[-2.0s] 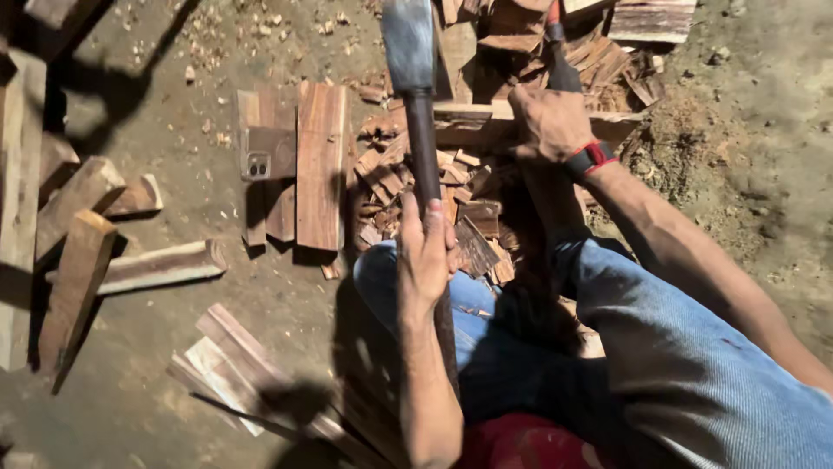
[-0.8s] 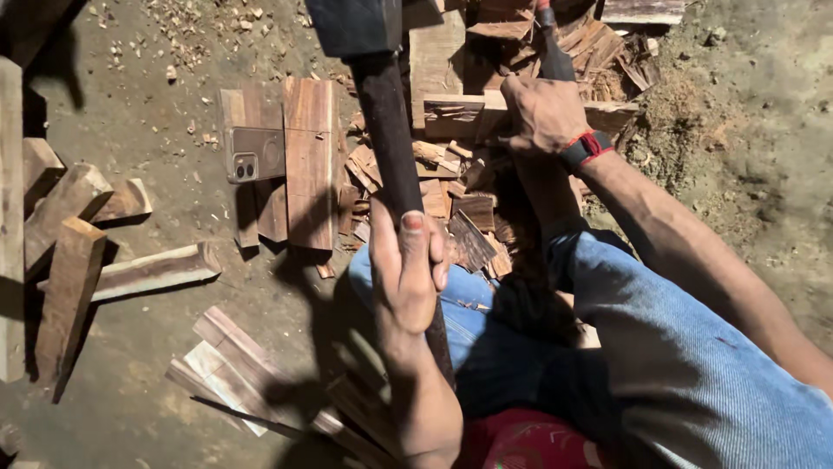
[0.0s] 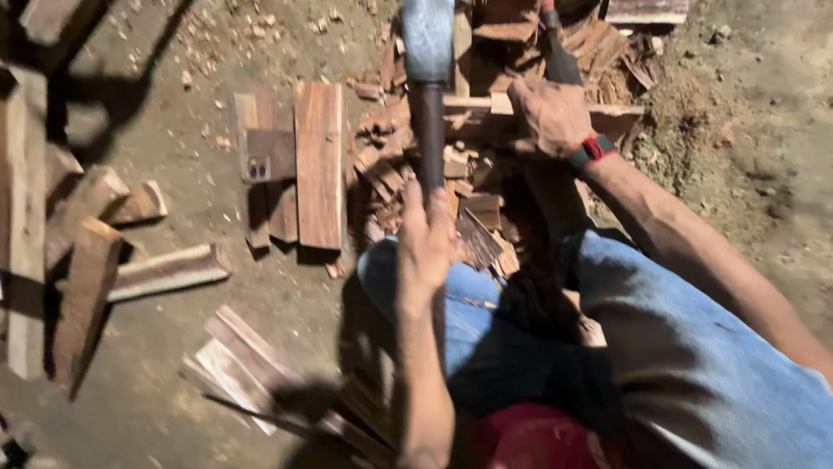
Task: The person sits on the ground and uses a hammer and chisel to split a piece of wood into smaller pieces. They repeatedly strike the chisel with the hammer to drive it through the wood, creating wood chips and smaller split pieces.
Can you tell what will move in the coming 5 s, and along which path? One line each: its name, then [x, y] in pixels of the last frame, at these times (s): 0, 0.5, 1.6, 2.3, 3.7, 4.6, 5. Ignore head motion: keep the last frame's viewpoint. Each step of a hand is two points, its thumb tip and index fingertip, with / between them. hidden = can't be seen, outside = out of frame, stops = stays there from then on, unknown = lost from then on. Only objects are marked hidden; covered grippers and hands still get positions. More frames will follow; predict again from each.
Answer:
steel adze hammer with dark handle: [431, 163] [429, 170] [424, 169] [412, 159] [444, 168] [411, 158] [287, 152]
left hand: [442, 180]/[448, 188] [440, 176]/[444, 179] [435, 178]/[438, 170] [420, 197]/[431, 198] [459, 190]/[465, 193] [435, 211]/[443, 204] [349, 262]/[374, 225]
right hand: [516, 142]/[518, 89] [526, 115]/[517, 81] [514, 144]/[524, 99] [517, 144]/[526, 95] [505, 140]/[528, 81] [504, 142]/[531, 91] [518, 143]/[531, 94]

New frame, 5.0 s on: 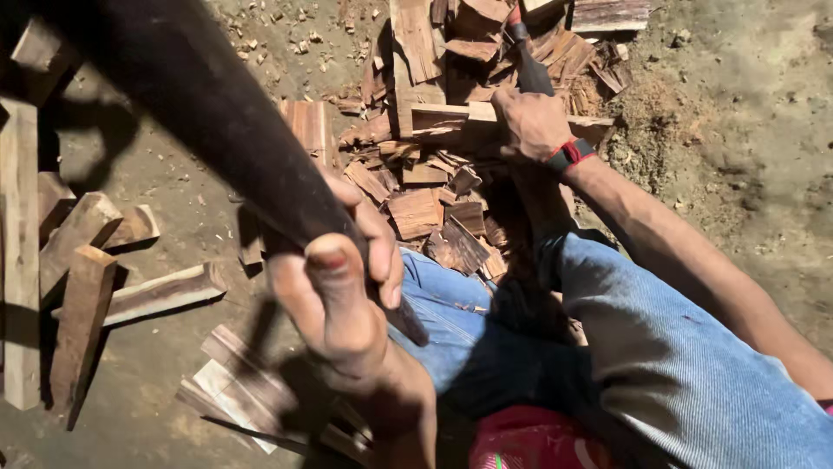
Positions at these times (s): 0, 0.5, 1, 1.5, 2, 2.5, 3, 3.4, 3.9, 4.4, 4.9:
steel adze hammer with dark handle: [267, 169] [305, 164] [370, 167] [436, 172] [437, 188] [427, 174] [358, 157] [406, 195] [417, 227] [377, 179] [379, 164]
left hand: [330, 272]/[355, 235] [350, 258]/[371, 228] [388, 211]/[403, 210] [442, 212]/[449, 218] [446, 196]/[450, 202] [438, 205]/[438, 216] [379, 223]/[413, 203] [418, 229]/[419, 234] [423, 236]/[431, 229] [390, 229]/[401, 216] [397, 221]/[405, 219]
right hand: [502, 149]/[511, 101] [501, 154]/[508, 102] [500, 154]/[511, 106] [502, 154]/[508, 102] [499, 153]/[508, 99] [497, 154]/[507, 105] [499, 156]/[514, 110] [497, 139]/[495, 87] [501, 129]/[487, 89] [507, 154]/[501, 96] [503, 155]/[506, 104]

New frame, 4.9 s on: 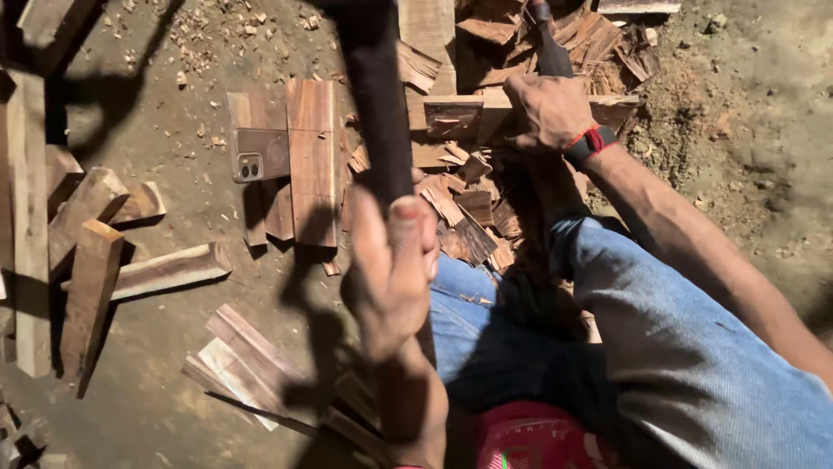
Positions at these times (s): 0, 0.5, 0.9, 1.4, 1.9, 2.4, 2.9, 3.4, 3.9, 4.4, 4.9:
steel adze hammer with dark handle: [388, 150] [373, 142] [430, 200] [440, 193] [418, 162] [390, 145] [332, 142] [339, 167] [370, 158] [402, 157] [444, 168]
left hand: [405, 210]/[414, 208] [387, 214]/[406, 198] [441, 205]/[442, 189] [450, 193]/[453, 188] [433, 190]/[432, 195] [408, 200]/[424, 203] [366, 228]/[387, 208] [358, 223]/[380, 210] [392, 241]/[411, 219] [415, 207]/[431, 199] [451, 203]/[462, 207]

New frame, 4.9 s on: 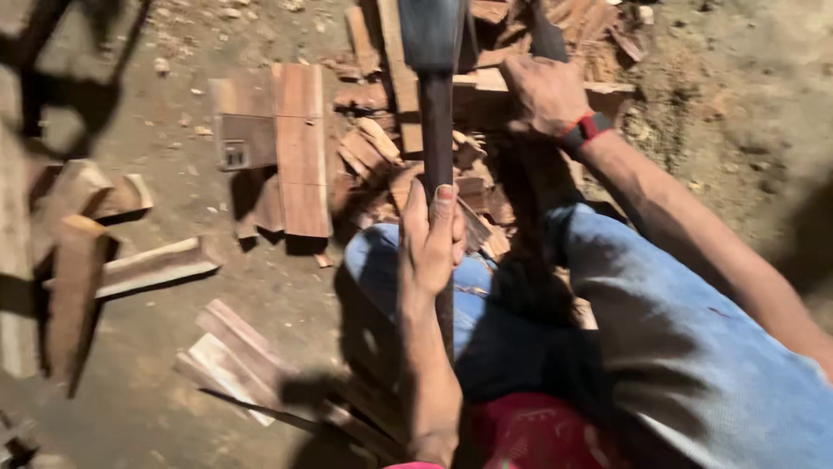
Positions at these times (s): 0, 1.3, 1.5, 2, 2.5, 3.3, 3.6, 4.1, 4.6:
steel adze hammer with dark handle: [437, 154] [405, 119] [446, 158] [422, 141] [398, 124] [435, 162] [399, 132] [399, 139] [388, 137]
left hand: [445, 189]/[456, 194] [424, 217]/[436, 218] [459, 175]/[463, 182] [441, 181]/[450, 188] [420, 193]/[435, 188] [447, 181]/[456, 193] [412, 175]/[422, 183] [410, 188]/[421, 193] [399, 195]/[411, 204]

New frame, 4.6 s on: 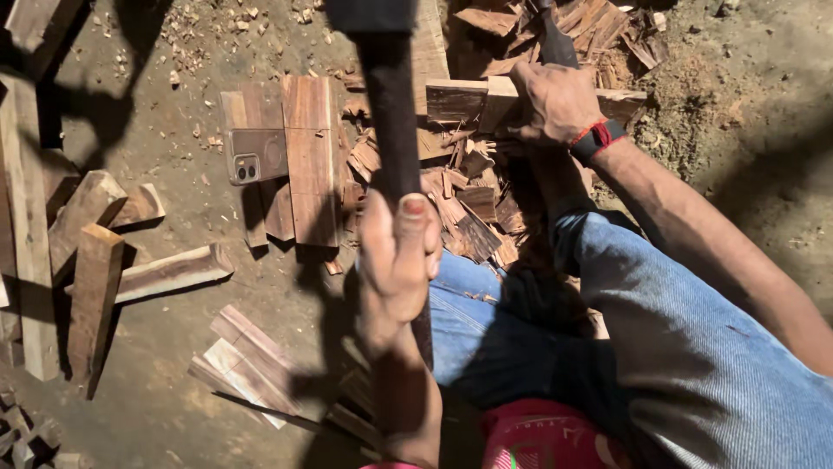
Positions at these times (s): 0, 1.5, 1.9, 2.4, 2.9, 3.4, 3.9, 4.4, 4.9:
steel adze hammer with dark handle: [397, 150] [409, 186] [442, 147] [419, 156] [423, 151] [428, 155] [434, 159] [433, 155] [431, 153]
left hand: [408, 208]/[420, 215] [419, 202]/[426, 211] [452, 168]/[456, 176] [428, 169]/[439, 177] [443, 175]/[453, 177] [446, 180]/[456, 181] [452, 181]/[457, 186] [449, 176]/[458, 185] [445, 176]/[453, 182]
right hand: [528, 133]/[535, 83] [518, 119]/[523, 69] [524, 128]/[536, 75] [518, 127]/[518, 62] [525, 116]/[528, 77] [531, 102]/[521, 73] [522, 107]/[526, 82] [521, 106]/[516, 63] [522, 130]/[529, 81]

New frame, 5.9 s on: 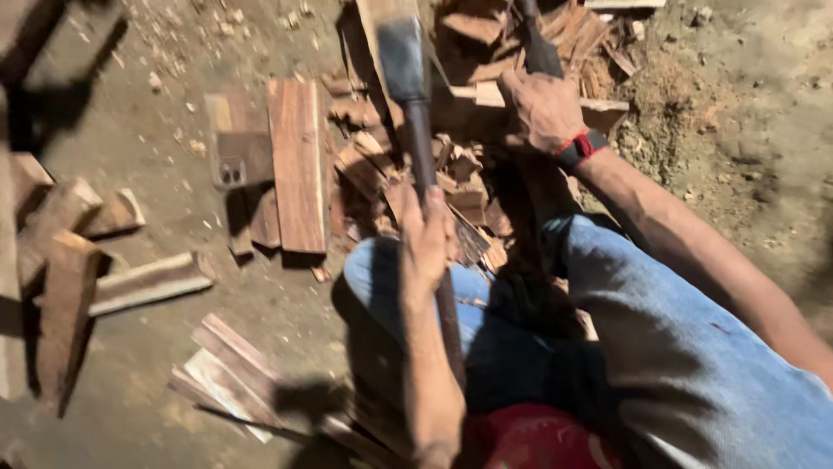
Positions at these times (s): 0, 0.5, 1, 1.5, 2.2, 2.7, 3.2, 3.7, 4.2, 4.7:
steel adze hammer with dark handle: [423, 169] [455, 178] [400, 208] [409, 212] [400, 214] [413, 214] [420, 226] [423, 226] [419, 227] [403, 189]
long pale wooden plank: [381, 39] [381, 39] [381, 39] [381, 39] [381, 39] [408, 35] [423, 33] [430, 34] stops
left hand: [436, 186]/[441, 190] [467, 191]/[462, 188] [410, 212]/[419, 219] [419, 212]/[426, 219] [404, 214]/[413, 223] [417, 217]/[428, 222] [423, 230]/[432, 241] [428, 233]/[436, 239] [422, 234]/[435, 234] [415, 214]/[424, 215]
right hand: [507, 129]/[511, 88] [510, 137]/[511, 76] [511, 121]/[504, 74] [515, 84]/[488, 59] [528, 137]/[504, 127] unknown

